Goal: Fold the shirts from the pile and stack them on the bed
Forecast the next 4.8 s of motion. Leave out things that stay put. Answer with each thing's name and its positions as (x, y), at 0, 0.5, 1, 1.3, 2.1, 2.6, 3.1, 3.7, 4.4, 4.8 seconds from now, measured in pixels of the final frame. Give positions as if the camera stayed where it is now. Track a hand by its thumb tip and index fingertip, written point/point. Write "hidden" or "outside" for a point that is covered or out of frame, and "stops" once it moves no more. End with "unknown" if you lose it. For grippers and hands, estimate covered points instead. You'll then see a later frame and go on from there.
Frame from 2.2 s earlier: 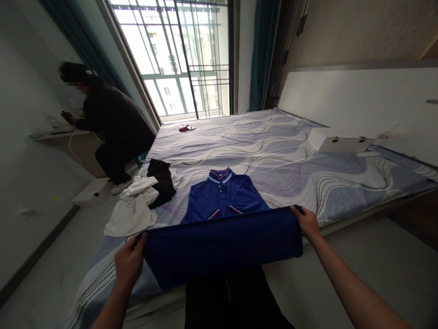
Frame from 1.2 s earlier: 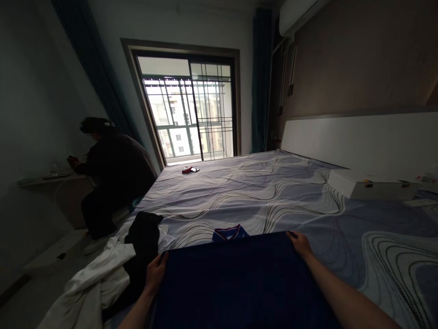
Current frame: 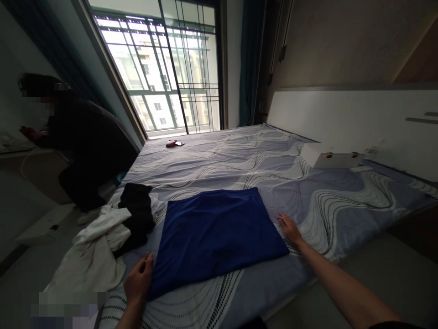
blue polo shirt: (218, 236) (219, 234) (224, 270) (224, 271) (223, 264) (227, 266) (224, 269) (223, 266) (223, 270) (223, 276)
left hand: (153, 257)/(153, 259) (153, 283)/(155, 284) unknown
right hand: (279, 221)/(276, 220) (287, 241)/(287, 247) (311, 278)/(309, 273) (243, 269)/(241, 247) (248, 208)/(248, 202) (260, 201)/(261, 201) (262, 203)/(261, 201) (291, 253)/(291, 254) (305, 285)/(303, 285) (311, 297)/(310, 303)

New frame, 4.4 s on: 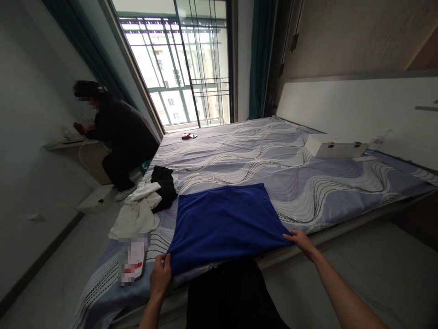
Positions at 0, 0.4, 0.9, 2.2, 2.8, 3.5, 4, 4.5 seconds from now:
left hand: (168, 255)/(168, 260) (168, 259)/(167, 264) (185, 240)/(183, 235) (181, 197)/(177, 199) (189, 232)/(189, 222) (189, 238)/(188, 227) (181, 254)/(167, 257) (169, 264)/(165, 265)
right hand: (283, 233)/(284, 236) (286, 239)/(286, 245) (276, 224)/(276, 217) (266, 185)/(267, 186) (248, 192)/(254, 186) (234, 211)/(235, 202) (285, 230)/(290, 230) unknown

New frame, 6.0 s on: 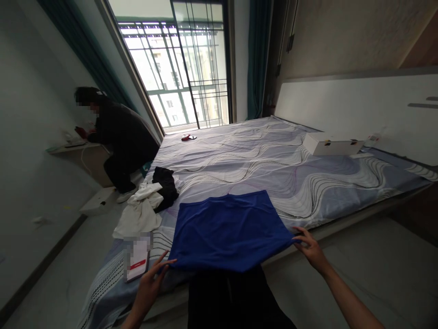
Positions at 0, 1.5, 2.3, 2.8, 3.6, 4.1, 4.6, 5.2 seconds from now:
blue polo shirt: (229, 231) (225, 212) (223, 218) (221, 221) (223, 217) (223, 213) (225, 218) (221, 216)
left hand: (169, 267)/(173, 262) (183, 217)/(176, 224) (175, 230)/(171, 231) (189, 211)/(190, 212) (192, 213)/(189, 205) (214, 221)/(215, 210) (179, 245)/(175, 234) (170, 253)/(171, 241)
right hand: (293, 242)/(291, 241) (262, 194)/(265, 199) (271, 208)/(273, 206) (255, 197)/(253, 197) (246, 197)/(248, 191) (233, 213)/(231, 202) (255, 209)/(256, 201) (189, 245)/(186, 227)

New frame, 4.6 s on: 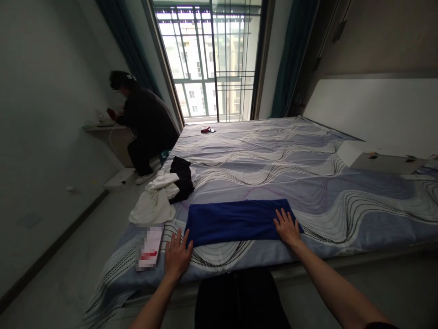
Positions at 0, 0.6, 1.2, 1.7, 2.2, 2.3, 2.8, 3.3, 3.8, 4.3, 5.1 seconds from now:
blue polo shirt: (240, 221) (238, 221) (249, 216) (266, 216) (267, 215) (268, 215) (246, 240) (247, 237) (247, 239) (246, 236) (244, 240)
left hand: (190, 242)/(187, 230) (181, 249)/(183, 236) (179, 253)/(184, 236) (181, 252)/(185, 234) (254, 232)/(248, 214) (251, 228)/(250, 212) (216, 263)/(223, 241) (226, 267)/(243, 250) (236, 233)/(236, 220) (240, 231)/(241, 219) (219, 230)/(211, 228)
right hand: (275, 219)/(277, 209) (201, 245)/(200, 225) (215, 208)/(213, 207) (284, 215)/(286, 215) (283, 218)/(287, 216) (283, 218)/(286, 216) (269, 252)/(277, 237) (281, 234)/(279, 229) (240, 237)/(241, 220) (242, 227)/(242, 214) (267, 224)/(274, 221)

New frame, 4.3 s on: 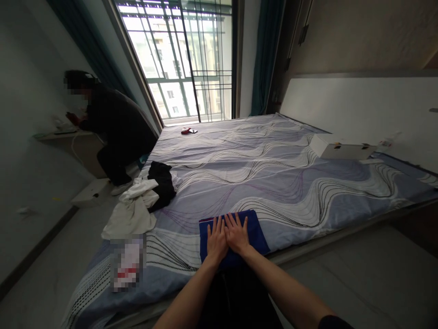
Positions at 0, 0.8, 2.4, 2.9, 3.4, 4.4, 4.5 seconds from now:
blue polo shirt: (231, 236) (230, 240) (286, 208) (287, 210) (286, 202) (284, 187) (286, 186)
left hand: (225, 232)/(225, 219) (204, 234)/(196, 233) (269, 210)/(270, 197) (267, 210)/(270, 195) stops
right hand: (226, 227)/(226, 214) (251, 221)/(258, 217) (296, 197)/(305, 197) (283, 188)/(287, 191) unknown

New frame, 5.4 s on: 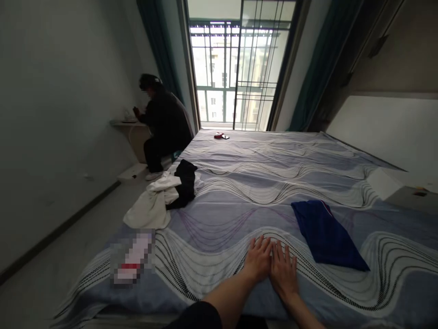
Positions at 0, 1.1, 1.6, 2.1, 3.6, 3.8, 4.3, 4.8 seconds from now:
off-white T-shirt: (151, 205) (151, 200) (183, 215) (219, 231) (219, 282) (220, 282) (240, 281) (229, 285)
left hand: (272, 258)/(275, 242) (176, 213)/(175, 207) unknown
right hand: (272, 258)/(272, 243) (221, 248)/(222, 231) unknown

